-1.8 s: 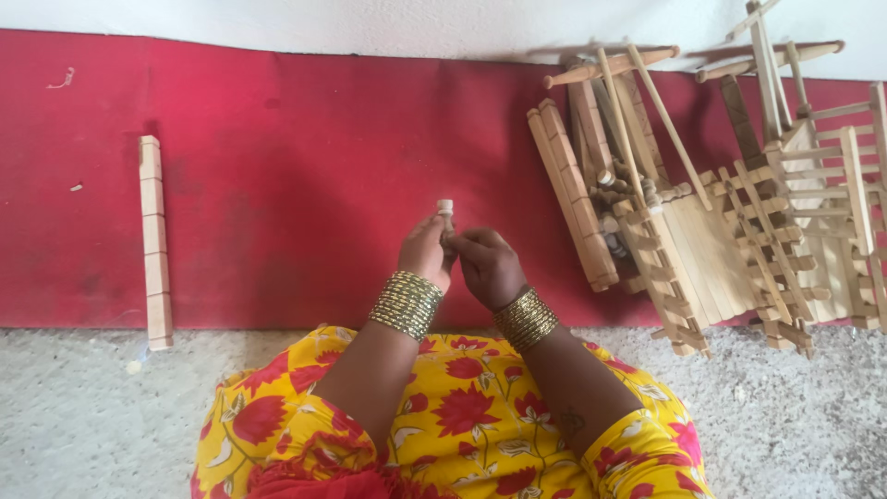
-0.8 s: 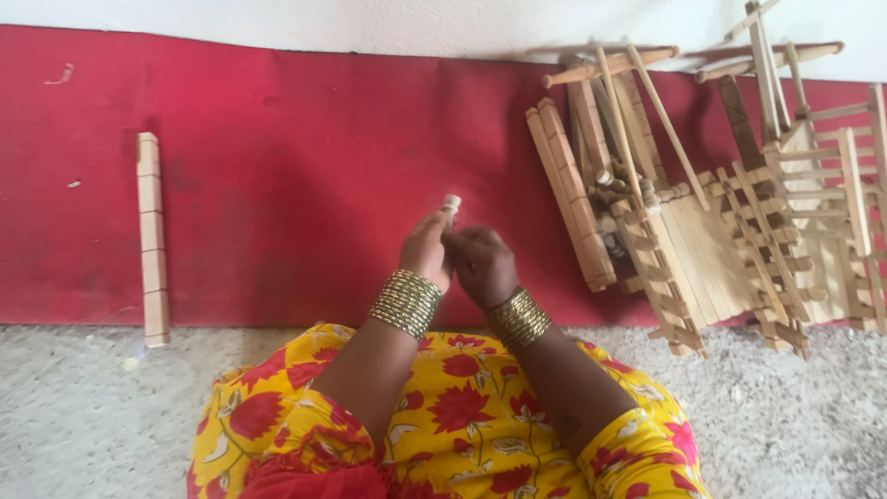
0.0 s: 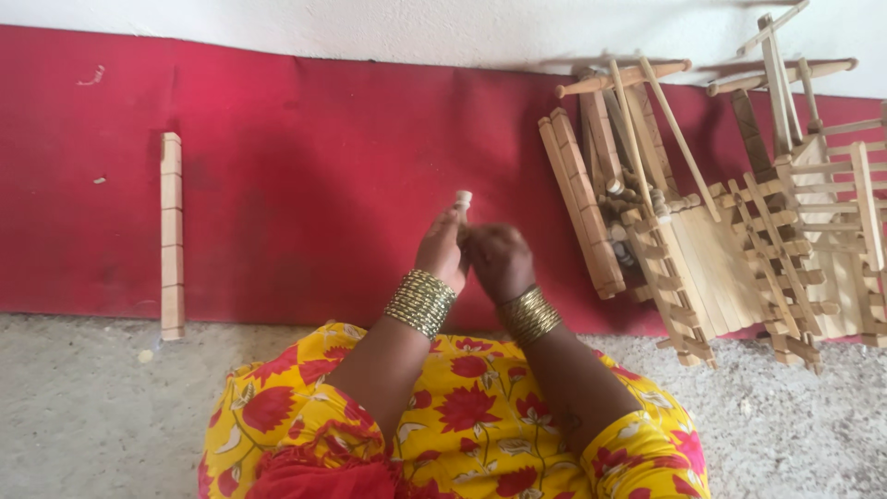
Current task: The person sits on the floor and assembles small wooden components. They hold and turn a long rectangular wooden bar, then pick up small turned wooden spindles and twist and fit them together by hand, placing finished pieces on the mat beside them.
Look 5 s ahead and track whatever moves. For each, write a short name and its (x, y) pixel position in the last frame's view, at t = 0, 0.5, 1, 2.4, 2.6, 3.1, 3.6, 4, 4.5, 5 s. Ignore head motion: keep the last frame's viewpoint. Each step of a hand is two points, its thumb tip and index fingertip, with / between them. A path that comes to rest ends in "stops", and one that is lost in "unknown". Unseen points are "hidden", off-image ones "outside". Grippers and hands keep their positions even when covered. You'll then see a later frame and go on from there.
small turned wooden spindle: (462, 212) (452, 211) (470, 215) (471, 210) (494, 225) (470, 216) (470, 210) (461, 205) (463, 214) (471, 218)
left hand: (455, 215)/(465, 210) (442, 203)/(454, 198) (467, 219)/(476, 219) (468, 210)/(480, 207) (486, 221)/(500, 223) (462, 212)/(476, 215) (466, 209)/(479, 208) (460, 201)/(470, 207) (452, 210)/(467, 214) (461, 212)/(474, 213)
right hand: (473, 236)/(471, 232) (460, 248)/(455, 234) (475, 233)/(473, 233) (485, 224)/(480, 220) (509, 218)/(500, 213) (489, 229)/(478, 226) (488, 227)/(482, 223) (479, 235)/(469, 226) (486, 229)/(481, 225) (496, 221)/(489, 212)

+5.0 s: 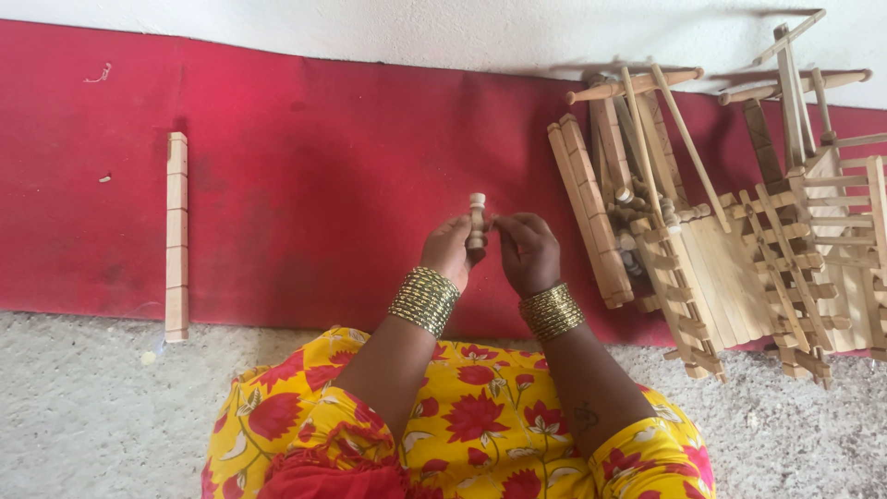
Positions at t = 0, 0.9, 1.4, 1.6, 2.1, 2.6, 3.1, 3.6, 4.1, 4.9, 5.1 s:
small turned wooden spindle: (477, 223) (480, 222) (498, 230) (467, 220) (448, 210) (454, 213) (454, 222) (472, 220) (472, 219) (447, 213) (474, 225)
left hand: (467, 216)/(480, 218) (474, 219)/(480, 226) (487, 232)/(493, 225) (481, 218)/(470, 203) (469, 210)/(459, 203) (473, 215)/(471, 205) (471, 218)/(468, 207) (488, 221)/(486, 205) (485, 220)/(484, 210) (441, 201)/(450, 199) (470, 219)/(479, 217)
right hand: (503, 227)/(496, 217) (501, 229)/(493, 216) (505, 234)/(498, 212) (501, 226)/(497, 202) (497, 227)/(500, 223) (487, 239)/(486, 235) (477, 245)/(476, 231) (481, 244)/(482, 238) (505, 222)/(497, 224) (483, 242)/(468, 241) (509, 223)/(501, 215)

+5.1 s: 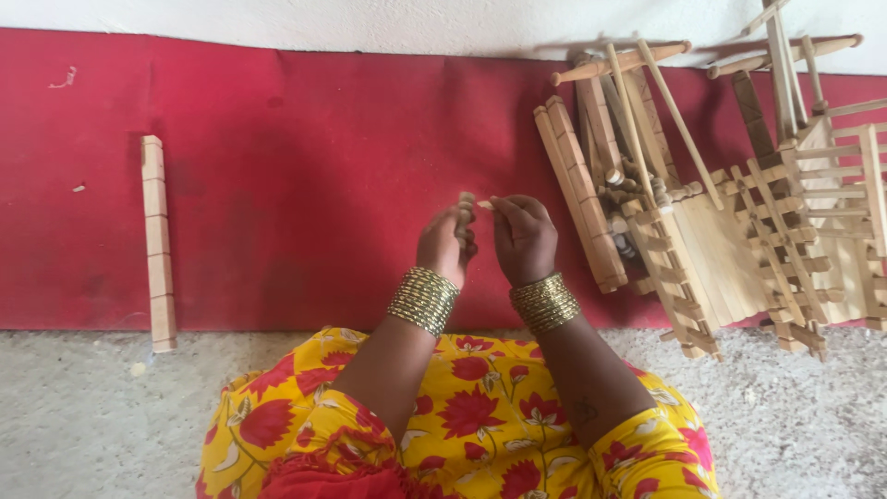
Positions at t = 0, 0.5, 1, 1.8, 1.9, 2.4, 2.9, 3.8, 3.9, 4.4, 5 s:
small turned wooden spindle: (464, 215) (462, 219) (459, 211) (479, 225) (473, 224) (468, 229) (469, 225) (466, 227) (456, 217) stops
left hand: (460, 209)/(469, 207) (451, 206)/(468, 206) (447, 201)/(465, 210) (473, 212)/(486, 224) (468, 211)/(482, 221) (462, 205)/(476, 213) (462, 210)/(475, 215) (457, 202)/(472, 204) (450, 201)/(465, 202) (449, 200)/(470, 203) (441, 197)/(460, 197)
right hand: (499, 211)/(491, 204) (498, 208)/(496, 205) (467, 235)/(463, 224) (505, 206)/(498, 204) (497, 215)/(486, 207) (492, 219)/(482, 210) (493, 215)/(483, 208) (482, 218)/(476, 210) (468, 232)/(460, 223) (473, 226)/(467, 219) (468, 232)/(459, 224)

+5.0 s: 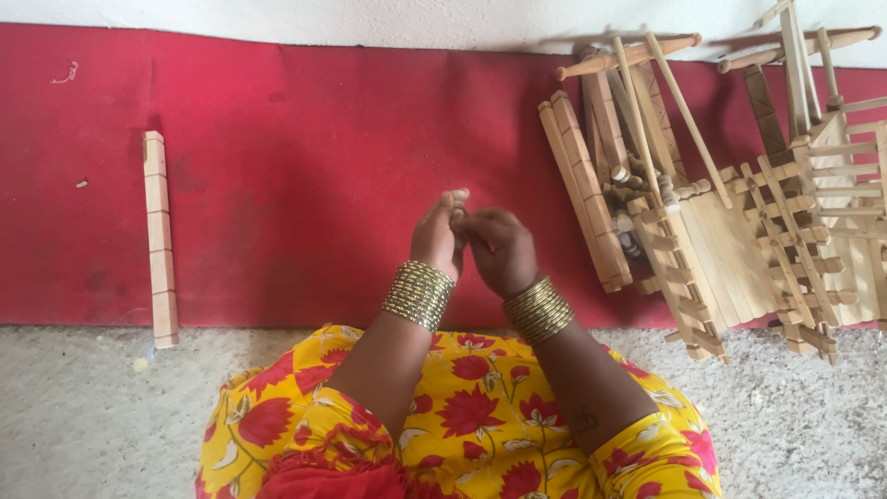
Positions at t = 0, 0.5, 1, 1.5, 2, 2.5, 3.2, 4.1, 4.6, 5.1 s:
small turned wooden spindle: (456, 215) (452, 213) (450, 216) (450, 216) (439, 216) (455, 222) (460, 212) (463, 220) (487, 229) (482, 228)
left hand: (444, 193)/(463, 193) (435, 189)/(455, 191) (432, 194)/(454, 193) (435, 186)/(450, 185) (413, 194)/(435, 195) (432, 192)/(445, 204) (437, 180)/(441, 177) (459, 199)/(470, 204) (478, 215)/(491, 220) (478, 210)/(489, 218)
right hand: (471, 229)/(461, 221) (476, 230)/(463, 224) (470, 234)/(461, 226) (468, 233)/(458, 224) (462, 241)/(455, 233) (474, 230)/(467, 221) (486, 216)/(481, 211) (475, 223)/(469, 214) (506, 208)/(500, 199) (499, 215)/(488, 203)

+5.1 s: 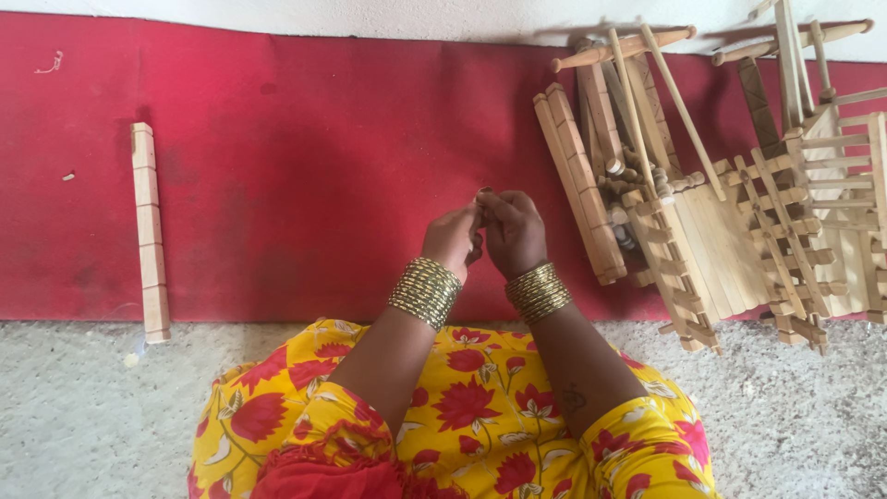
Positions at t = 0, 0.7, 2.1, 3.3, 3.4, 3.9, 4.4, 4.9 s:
small turned wooden spindle: (477, 222) (472, 206) (446, 207) (466, 211) (457, 205) (475, 216) (490, 224) (486, 221)
left hand: (473, 203)/(484, 211) (465, 194)/(479, 200) (438, 183)/(451, 190) (463, 191)/(475, 207) (452, 191)/(465, 201) (468, 191)/(485, 210) (483, 200)/(497, 215) (491, 188)/(503, 208)
right hand: (494, 208)/(483, 196) (498, 203)/(489, 191) (457, 227)/(452, 215) (477, 213)/(471, 208) (468, 220)/(462, 212) (488, 206)/(482, 202) (511, 196)/(505, 188) (510, 195)/(503, 190)

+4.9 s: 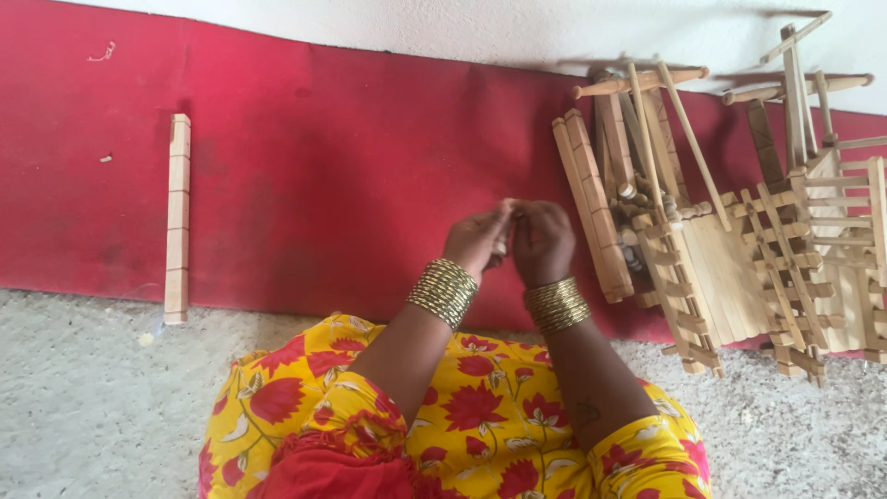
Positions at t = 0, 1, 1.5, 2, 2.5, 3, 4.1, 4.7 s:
small turned wooden spindle: (502, 231) (480, 219) (318, 192) (231, 227) (220, 239) (196, 243) stops
left hand: (506, 203)/(516, 224) (483, 197)/(492, 210) (331, 188)/(338, 179) (265, 233)/(265, 222) (278, 226)/(264, 213) (485, 246)/(484, 221) (591, 237)/(584, 238) (482, 218)/(481, 217)
right hand: (524, 211)/(517, 206) (498, 233)/(491, 230) (351, 209)/(348, 203) (252, 230)/(253, 233) (283, 240)/(282, 236) (521, 284)/(517, 273) (585, 234)/(580, 224) (512, 221)/(513, 212)

